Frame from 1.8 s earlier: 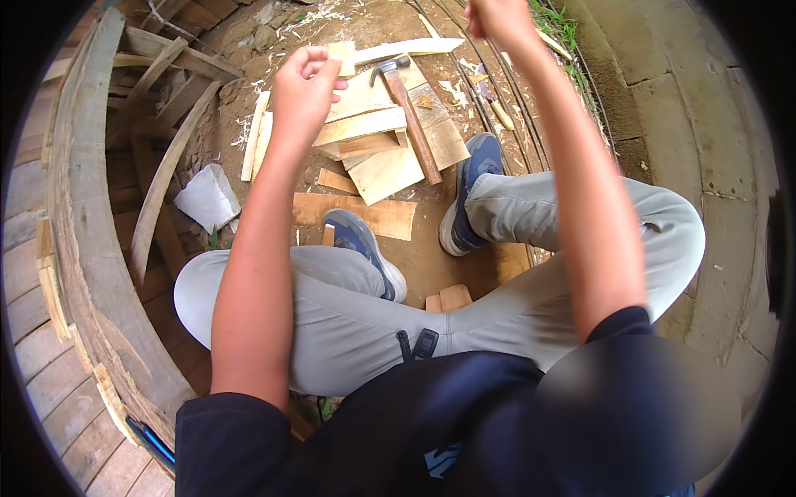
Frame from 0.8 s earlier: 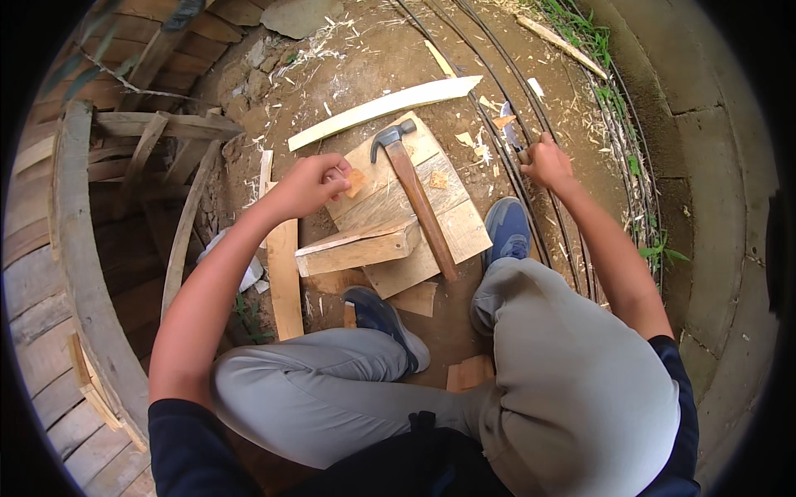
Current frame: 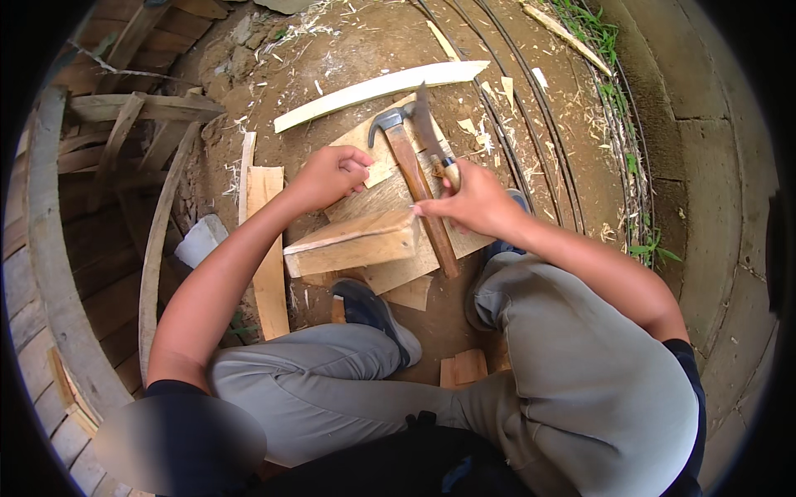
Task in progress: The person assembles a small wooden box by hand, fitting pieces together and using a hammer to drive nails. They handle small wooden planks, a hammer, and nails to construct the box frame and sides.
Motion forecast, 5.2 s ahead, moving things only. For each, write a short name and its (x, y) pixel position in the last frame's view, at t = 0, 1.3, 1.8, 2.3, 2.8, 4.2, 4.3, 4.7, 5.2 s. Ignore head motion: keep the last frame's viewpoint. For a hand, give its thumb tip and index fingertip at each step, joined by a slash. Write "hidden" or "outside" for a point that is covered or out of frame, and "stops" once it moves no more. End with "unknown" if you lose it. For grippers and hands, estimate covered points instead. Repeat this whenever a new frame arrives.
claw hammer with wooden handle: (414, 180) (452, 164) (456, 160) (487, 143) (414, 154) (316, 119) (314, 115) (301, 128) (319, 118)
curved knife with wooden handle: (439, 149) (477, 125) (494, 124) (526, 114) (457, 115) (482, 94) (463, 86) (422, 94) (483, 87)
partly assembled wooden box: (352, 242) (386, 287) stops
small thin wood piece: (378, 171) (393, 198) (412, 161) (407, 134) hidden (403, 130) (403, 130) (406, 130) (410, 131)
left hand: (367, 175)/(367, 169) (380, 205)/(378, 196) (400, 164)/(396, 162) (394, 131)/(386, 131) (422, 141)/(434, 164) (340, 114)/(336, 124) (336, 106)/(331, 118) (321, 121)/(320, 133) (350, 120)/(341, 131)
right hand: (422, 206)/(456, 186) (462, 192)/(477, 166) (470, 183)/(485, 153) (493, 168)/(516, 139) (418, 185)/(446, 150) (469, 126)/(484, 117) (446, 133)/(457, 116) (411, 139)/(424, 113) (480, 107)/(491, 106)

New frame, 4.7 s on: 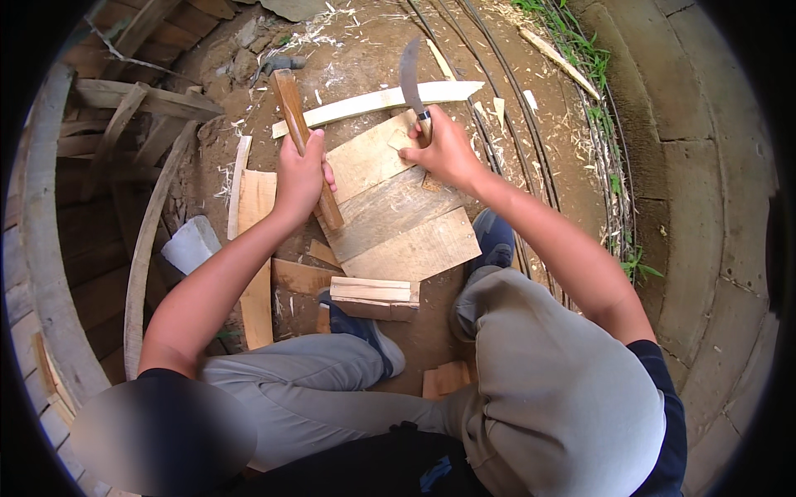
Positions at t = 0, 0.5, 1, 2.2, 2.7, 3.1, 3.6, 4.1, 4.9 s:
claw hammer with wooden handle: (301, 134) (320, 126) (377, 127) (395, 93) (415, 106) (532, 123) (547, 141) (556, 137) (559, 137)
curved knife with wooden handle: (420, 111) (480, 107) (432, 119) (398, 88) (378, 104) (355, 143) (370, 161) stops
left hand: (321, 129)/(319, 141) (351, 130)/(341, 141) (388, 125)/(391, 137) (362, 136)/(368, 144) (377, 117)/(390, 132) (363, 162)/(353, 171) (361, 174)/(344, 183) stops
right hand: (406, 153)/(420, 129) (475, 126)/(485, 126) (410, 161)/(394, 154) (366, 177)/(363, 147) (418, 193)/(414, 171) (508, 172)/(517, 162) (547, 177)/(535, 168) (556, 178)/(546, 171) (559, 181)/(549, 173)

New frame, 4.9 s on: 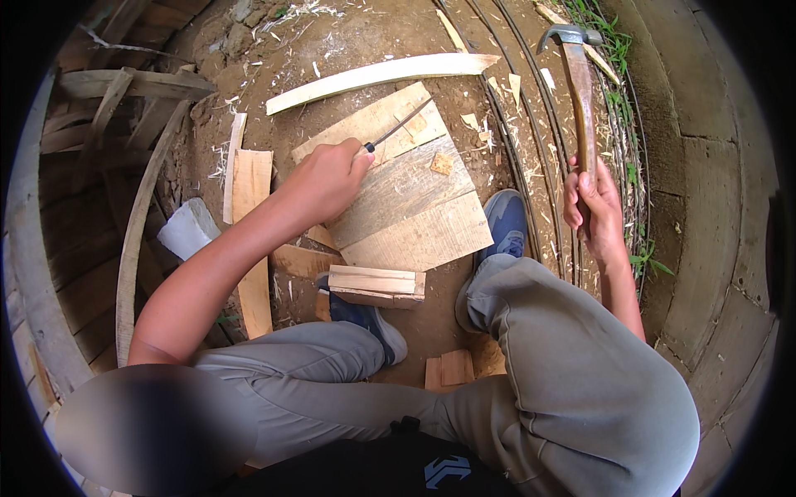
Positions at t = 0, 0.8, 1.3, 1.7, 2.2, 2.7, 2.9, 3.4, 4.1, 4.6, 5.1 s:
claw hammer with wooden handle: (583, 121) (590, 117) (593, 118) (594, 118) (516, 122) (503, 133) (508, 119) (484, 112) (530, 97) (480, 136) (487, 125)
right hand: (582, 169)/(570, 159) (587, 166)/(576, 156) (590, 167)/(578, 157) (591, 168)/(580, 156) (534, 186)/(531, 169) (520, 200)/(521, 166) (527, 181)/(523, 159) (528, 172)/(530, 148) (543, 173)/(549, 141) (517, 184)/(522, 165) (515, 174)/(528, 165)

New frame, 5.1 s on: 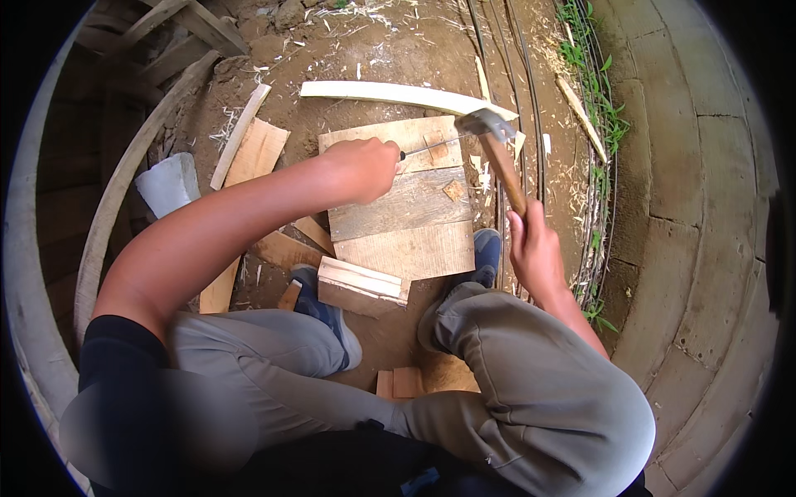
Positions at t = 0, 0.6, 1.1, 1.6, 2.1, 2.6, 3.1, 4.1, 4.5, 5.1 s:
claw hammer with wooden handle: (505, 170) (488, 181) (568, 160) (508, 215) (456, 239) stops
curved knife with wooden handle: (408, 154) (410, 155) (406, 155) (375, 137) (362, 129) (395, 158) (390, 152) (434, 129) stops
small thin wood piece: (435, 145) (435, 145) (435, 145) (435, 145) (435, 145) (470, 147) (483, 166) (457, 168) (457, 162) (449, 210)
left hand: (394, 166)/(379, 165) (398, 164)/(382, 162) (394, 165)/(377, 162) (359, 148)/(336, 153) (349, 142)/(332, 157) (384, 172)/(374, 169) (374, 166)/(374, 142) (456, 181)/(470, 155) (457, 166)/(466, 159) (320, 294)/(323, 254)
right hand: (510, 216)/(522, 211) (506, 217)/(516, 208) (543, 214)/(547, 200) (507, 247)/(509, 236) (472, 196)/(470, 181) (476, 150)/(474, 146) (492, 168)/(477, 166) (475, 177)/(468, 169) (470, 177)/(468, 160) (453, 216)/(456, 211)

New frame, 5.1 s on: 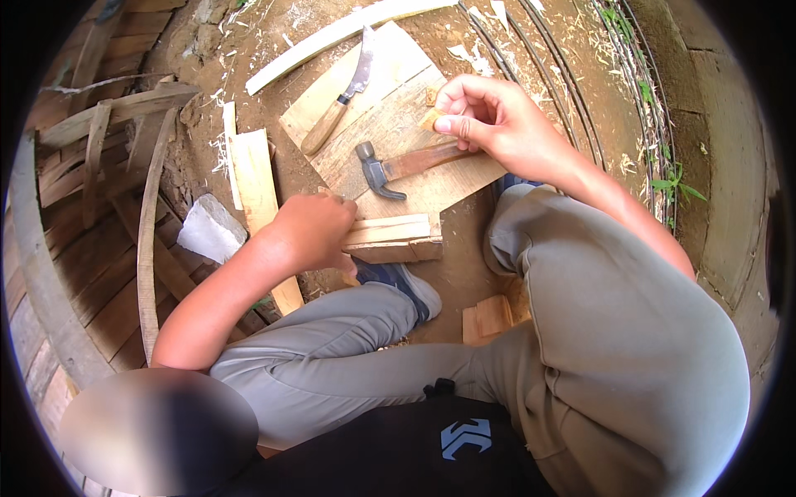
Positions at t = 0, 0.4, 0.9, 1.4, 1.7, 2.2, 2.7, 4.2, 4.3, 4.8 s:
partly assembled wooden box: (392, 236) (398, 250) (345, 49) (381, 65) (387, 70) (408, 92) (378, 62) (386, 91) (383, 86) (395, 100)
small thin wood piece: (432, 121) (427, 136) outside outside (443, 41) (434, 64) (426, 10) outside outside (476, 7)
left hand: (353, 264)/(342, 223) (359, 265)/(353, 241) (306, 101)/(279, 79) (348, 110)/(311, 100) (353, 120)/(317, 110) (364, 145)/(342, 114) (338, 105)/(315, 89) (310, 85)/(336, 114) (309, 92)/(338, 110) (322, 89)/(345, 121)
right hand: (438, 125)/(441, 117) (440, 136)/(442, 130) outside (519, 0)/outside (474, 39)/(464, 28) (475, 56)/(462, 49) (464, 15)/(456, 3) outside (511, 2)/outside (492, 20)/outside

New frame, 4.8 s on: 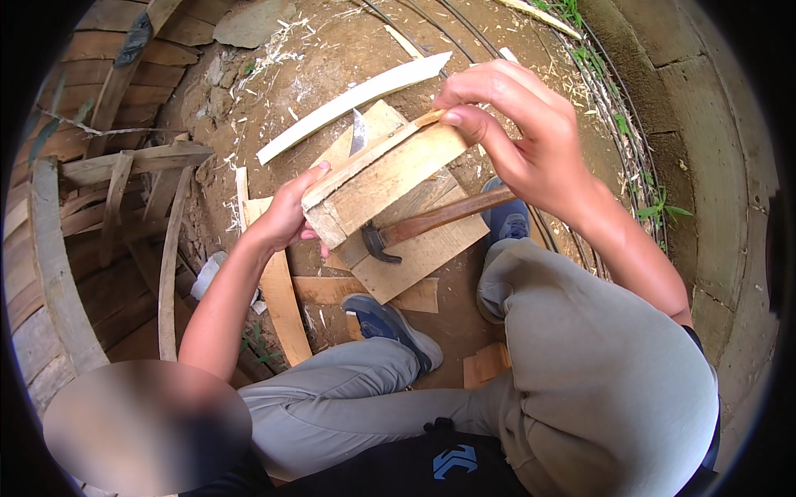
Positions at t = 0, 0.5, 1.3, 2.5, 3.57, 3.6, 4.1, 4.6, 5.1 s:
partly assembled wooden box: (388, 174) (385, 186) (394, 179) (406, 146) (383, 153) (383, 153) (402, 145) (416, 163) (411, 162)
small thin wood piece: (429, 118) (435, 132) (444, 126) (449, 97) (400, 121) (399, 120) (408, 106) (447, 108) (449, 123)
left hand: (325, 166)/(347, 194) (334, 176)/(357, 198) (340, 178)/(365, 195) (355, 151)/(373, 183) (397, 173)/(381, 124) (398, 173)/(381, 125) (399, 173)/(385, 126) (416, 196)/(409, 144) (410, 190)/(403, 138)
right hand: (450, 114)/(444, 96) (456, 131)/(452, 122) (466, 127)/(462, 116) (451, 102)/(448, 80) (434, 126)/(405, 112) (434, 126)/(404, 113) (429, 95)/(412, 88) (449, 114)/(444, 103) (456, 122)/(447, 114)

